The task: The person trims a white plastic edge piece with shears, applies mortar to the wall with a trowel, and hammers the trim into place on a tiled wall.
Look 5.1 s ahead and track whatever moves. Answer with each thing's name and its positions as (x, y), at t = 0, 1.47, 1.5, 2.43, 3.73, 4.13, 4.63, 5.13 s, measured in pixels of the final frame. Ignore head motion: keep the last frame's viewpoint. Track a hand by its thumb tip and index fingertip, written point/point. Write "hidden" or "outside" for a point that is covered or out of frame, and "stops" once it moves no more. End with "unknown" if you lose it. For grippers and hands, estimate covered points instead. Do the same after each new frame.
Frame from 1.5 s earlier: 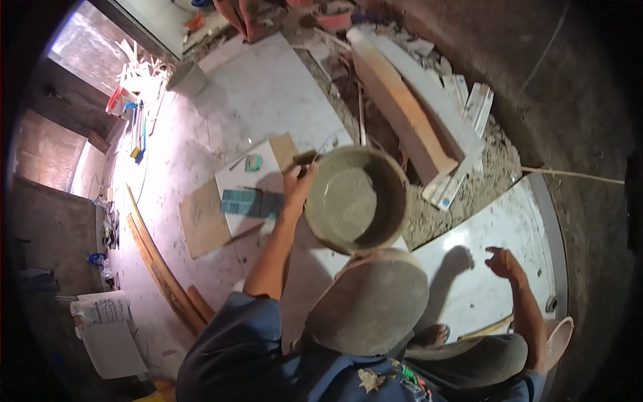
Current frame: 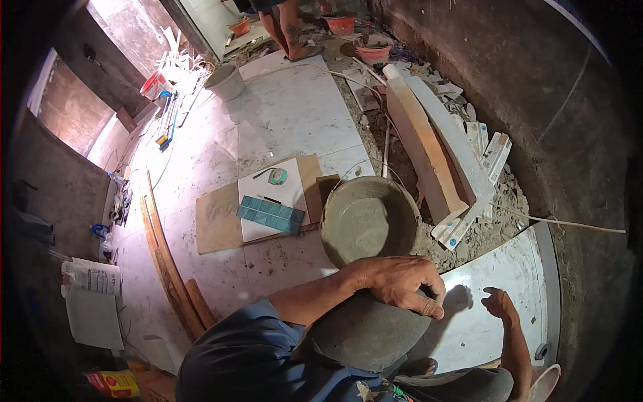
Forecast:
wooden-handled trowel: hidden hidden hidden (249, 27) (382, 222) (382, 218) (417, 238) (438, 239)
left hand: (437, 320)/(431, 312) (437, 311)/(432, 306) (438, 310)/(434, 304) (217, 44)/(214, 50) (226, 155)/(225, 139) unknown
right hand: (484, 302)/(487, 292) (488, 302)/(489, 292) (488, 302)/(489, 292) (502, 290)/(504, 279) (389, 233)/(393, 228) (389, 229)/(399, 226) (433, 247)/(449, 255) (467, 280)/(471, 267)

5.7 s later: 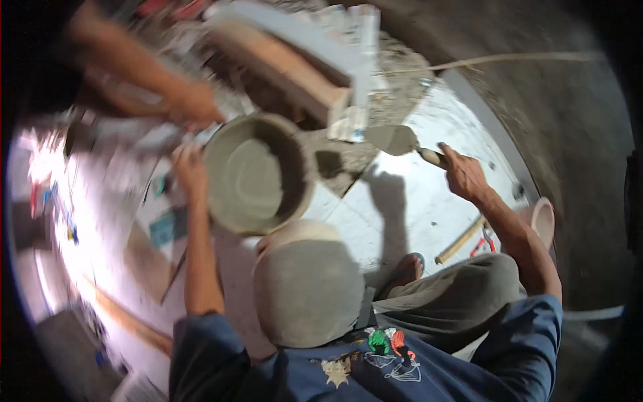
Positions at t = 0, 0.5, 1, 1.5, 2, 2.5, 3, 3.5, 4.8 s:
wooden-handled trowel: (410, 147) (447, 168) (466, 156) (489, 150) (561, 91) (495, 78) (486, 126) (472, 126) (476, 132)
left hand: (196, 147)/(194, 148) (142, 148)/(147, 142) unknown
right hand: (452, 168)/(441, 148) (452, 207)/(451, 189) (453, 196)/(451, 188) (481, 163)/(481, 165) (530, 102)/(534, 107) (495, 89)/(497, 95) (476, 130)/(483, 129) (473, 128)/(481, 131) (478, 131)/(487, 134)

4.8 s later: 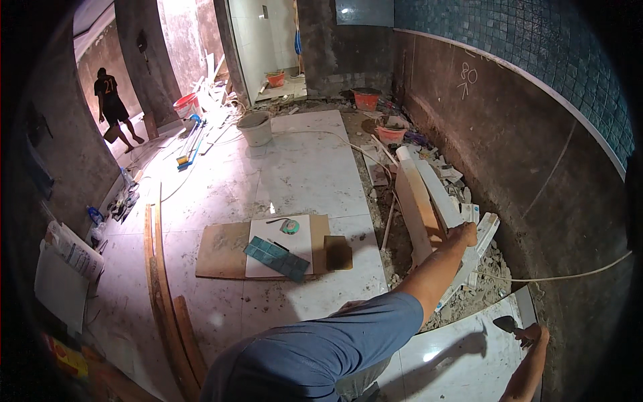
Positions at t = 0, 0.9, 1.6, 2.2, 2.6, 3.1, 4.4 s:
wooden-handled trowel: (513, 329) (513, 328) (511, 327) (512, 328) (510, 327) (514, 333) (457, 347)
left hand: (468, 240)/(469, 233) (470, 242)/(470, 236) (472, 237)/(472, 230) (472, 241)/(474, 233) (471, 242)/(472, 232) (475, 247)/(477, 240) (312, 360)/(304, 319)
right hand: (517, 338)/(522, 343) (517, 339)/(522, 343) (517, 341)/(522, 344) (517, 339)/(522, 341) (515, 339)/(521, 342) (518, 344)/(522, 347) (457, 378)/(473, 382)

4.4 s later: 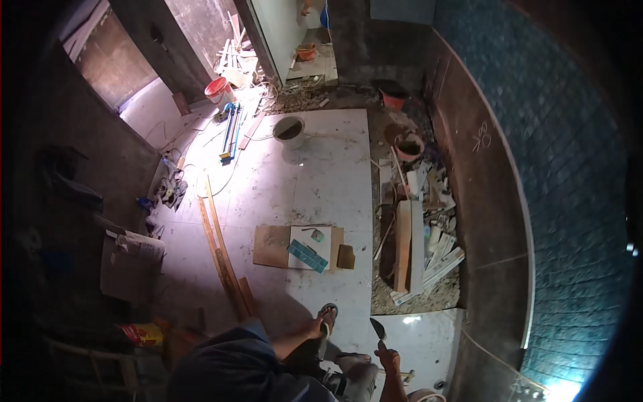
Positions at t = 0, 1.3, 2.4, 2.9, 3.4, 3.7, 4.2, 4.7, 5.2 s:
wooden-handled trowel: (381, 338) (399, 154) (367, 66) (346, 61) (328, 57) (319, 55) (302, 64) (300, 69) (302, 70)
left hand: (324, 332)/(322, 315) (273, 135)/(275, 139) (278, 89)/(278, 93) (263, 73)/(263, 76) (267, 65)/(268, 68) (269, 64)/(269, 67) (282, 67)/(276, 71) stops
right hand: (375, 351)/(383, 355) (398, 155)/(409, 164) (364, 68)/(371, 71) (344, 67)/(352, 71) (325, 57)/(333, 61) (316, 54)/(324, 58) (298, 63)/(304, 64) stops

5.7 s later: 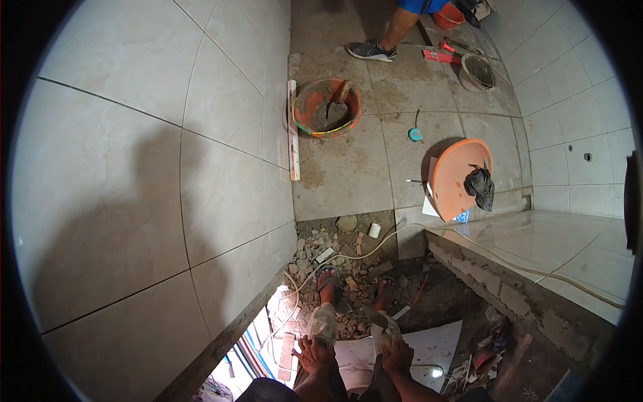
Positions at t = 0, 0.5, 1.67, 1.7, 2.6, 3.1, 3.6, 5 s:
wooden-handled trowel: (381, 323) (383, 325) (418, 336) (418, 337) hidden hidden hidden hidden
left hand: (328, 347)/(314, 337) (328, 343)/(316, 337) (333, 351)/(335, 338) (333, 351)/(336, 339) outside/(228, 117) outside/(401, 387) unknown
right hand: (383, 350)/(394, 342) (384, 348)/(394, 343) (408, 350)/(422, 337) (410, 352)/(425, 337) (415, 398)/outside (425, 394)/(426, 397) (448, 374)/(451, 377) (453, 354)/(457, 352)

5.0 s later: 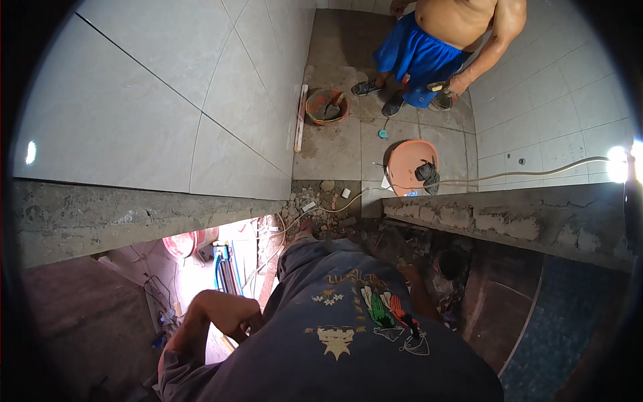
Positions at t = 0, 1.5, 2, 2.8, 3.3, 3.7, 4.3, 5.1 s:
wooden-handled trowel: hidden hidden hidden hidden hidden (396, 286) (371, 295) (372, 302)
left hand: (248, 336)/(256, 341) (283, 370)/(283, 365) (323, 389)/(318, 388) (292, 367)/(296, 364) (348, 377)/(349, 375) (325, 375)/(324, 371) unknown
right hand: (395, 264)/(400, 269) (394, 268)/(399, 270) (408, 257)/(414, 259) (409, 273)/(420, 264) (393, 278)/(398, 271) (396, 294)/(407, 287) (373, 305)/(382, 292) (372, 312)/(375, 300)

